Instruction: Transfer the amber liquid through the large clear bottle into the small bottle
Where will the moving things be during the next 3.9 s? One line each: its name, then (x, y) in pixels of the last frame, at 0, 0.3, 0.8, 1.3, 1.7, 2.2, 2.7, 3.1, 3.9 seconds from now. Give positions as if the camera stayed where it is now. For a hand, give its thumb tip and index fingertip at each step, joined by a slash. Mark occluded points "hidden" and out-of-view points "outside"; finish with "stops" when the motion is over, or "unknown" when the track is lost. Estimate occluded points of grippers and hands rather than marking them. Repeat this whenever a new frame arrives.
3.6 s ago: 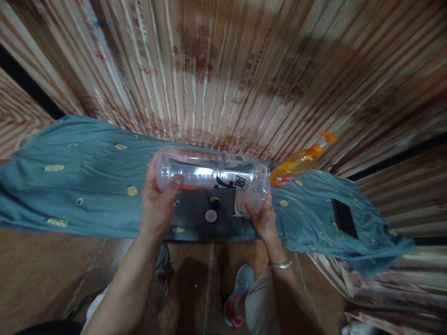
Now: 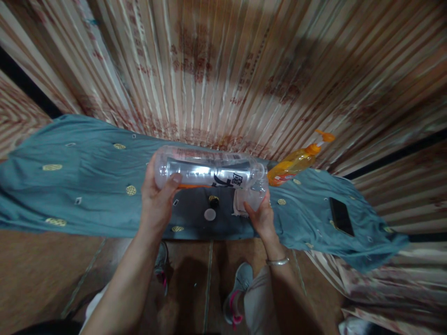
large clear bottle with silver label: (210, 168) (210, 167) (219, 163) (216, 165) (211, 166) (210, 166) (212, 167) (211, 169) (209, 170)
left hand: (180, 174)/(165, 152) (181, 171)/(171, 152) (189, 159)/(179, 141) (186, 161)/(177, 144) (181, 164)/(174, 148) (179, 165)/(172, 149) (182, 166)/(174, 149) (181, 167)/(171, 150) (179, 165)/(166, 145)

